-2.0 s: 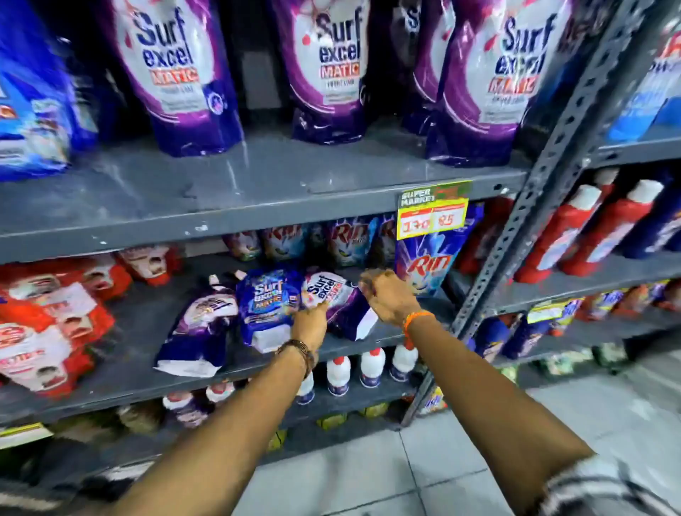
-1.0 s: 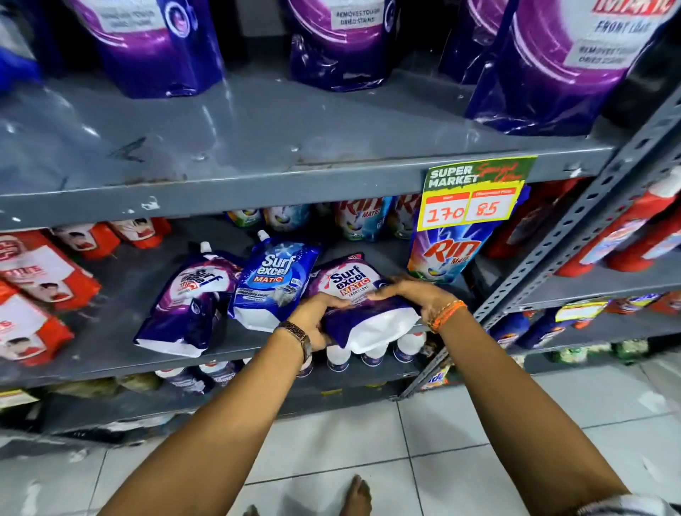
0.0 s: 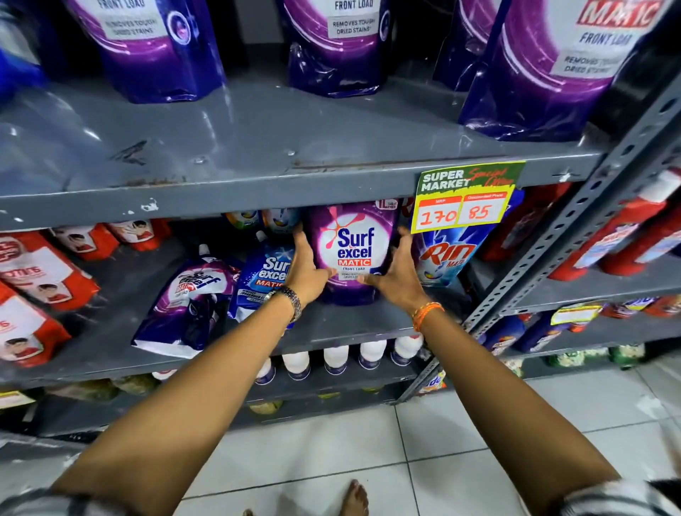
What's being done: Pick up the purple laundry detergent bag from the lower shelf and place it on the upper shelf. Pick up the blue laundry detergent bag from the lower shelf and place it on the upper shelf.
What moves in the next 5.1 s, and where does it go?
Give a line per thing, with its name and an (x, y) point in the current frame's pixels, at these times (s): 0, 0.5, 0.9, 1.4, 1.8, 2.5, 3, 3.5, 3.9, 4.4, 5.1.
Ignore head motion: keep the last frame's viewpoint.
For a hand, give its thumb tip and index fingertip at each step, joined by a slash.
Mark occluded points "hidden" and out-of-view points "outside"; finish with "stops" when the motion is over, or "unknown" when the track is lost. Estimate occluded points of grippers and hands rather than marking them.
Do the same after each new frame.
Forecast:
blue Surf Excel detergent pouch: (264, 281) (264, 281) (273, 286) (275, 290) (263, 267) (264, 259) stops
purple Surf Excel detergent pouch: (188, 303) (188, 303) (188, 303) (188, 303) (188, 303) (188, 303) (172, 308) (111, 291) (80, 274) (102, 273) (107, 252)
left hand: (333, 275)/(309, 227) (325, 280)/(300, 230) (261, 261)/(249, 254) (258, 267)/(245, 257) (238, 253)/(222, 229) (218, 265)/(203, 239) (189, 286)/(188, 287) (120, 274)/(106, 265) (107, 272)/(94, 258) (107, 279)/(85, 264) (331, 304)/(308, 278)
right hand: (359, 283)/(391, 232) (361, 285)/(396, 239) (274, 297)/(301, 300) (276, 324)/(284, 305) (274, 311)/(288, 271) (276, 303)/(307, 266) (202, 289)/(222, 295) (169, 259)/(172, 250) (144, 233)/(136, 218) (193, 279)/(196, 263) (360, 297)/(382, 257)

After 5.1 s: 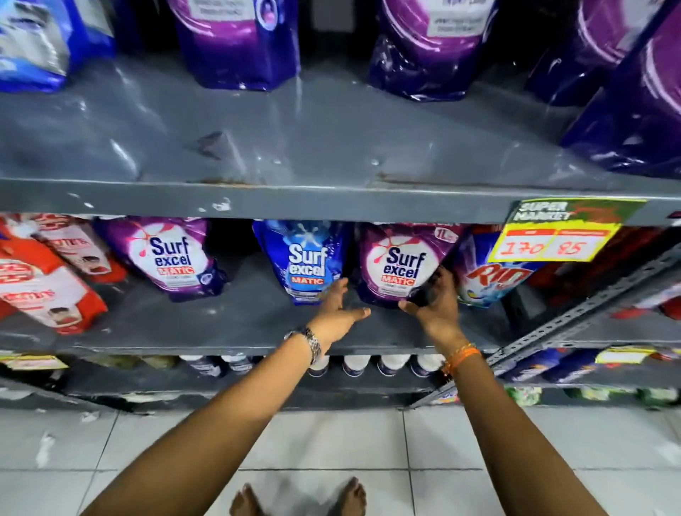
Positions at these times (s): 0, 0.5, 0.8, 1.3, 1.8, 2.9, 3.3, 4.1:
purple Surf Excel detergent pouch: (402, 263) (403, 274) (359, 310) (164, 295) (143, 290) stops
blue Surf Excel detergent pouch: (304, 260) (304, 260) (304, 260) (304, 260) (304, 260) (304, 285) (252, 343) outside
left hand: (369, 312)/(346, 281) (383, 315)/(357, 278) (337, 348)/(315, 307) (171, 339)/(148, 300) (155, 340)/(126, 308) (306, 328)/(275, 275) (232, 405)/(205, 328) outside
right hand: (398, 309)/(426, 269) (407, 311)/(421, 276) (365, 344)/(379, 309) (188, 326)/(192, 284) (187, 326)/(196, 286) (323, 299)/(326, 272) (274, 364)/(272, 337) outside

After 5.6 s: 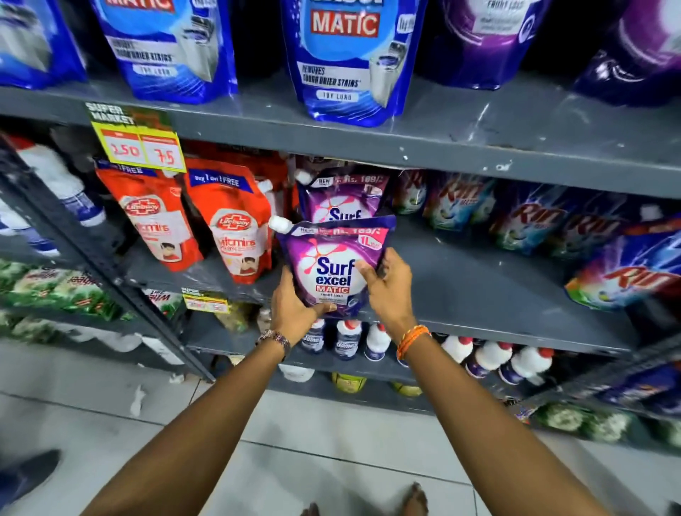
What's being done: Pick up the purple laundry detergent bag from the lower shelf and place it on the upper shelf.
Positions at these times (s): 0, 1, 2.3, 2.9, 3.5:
purple Surf Excel detergent pouch: (334, 268) outside outside stops
purple Surf Excel detergent pouch: (340, 199) (340, 199) (340, 199) (352, 242) outside
left hand: (340, 305)/(301, 266) (576, 80)/(498, 3) (341, 279)/(303, 236) (354, 281)/(322, 246) (635, 334)/(551, 235)
right hand: (359, 263)/(364, 253) outside (363, 228)/(383, 212) (366, 246)/(369, 239) outside

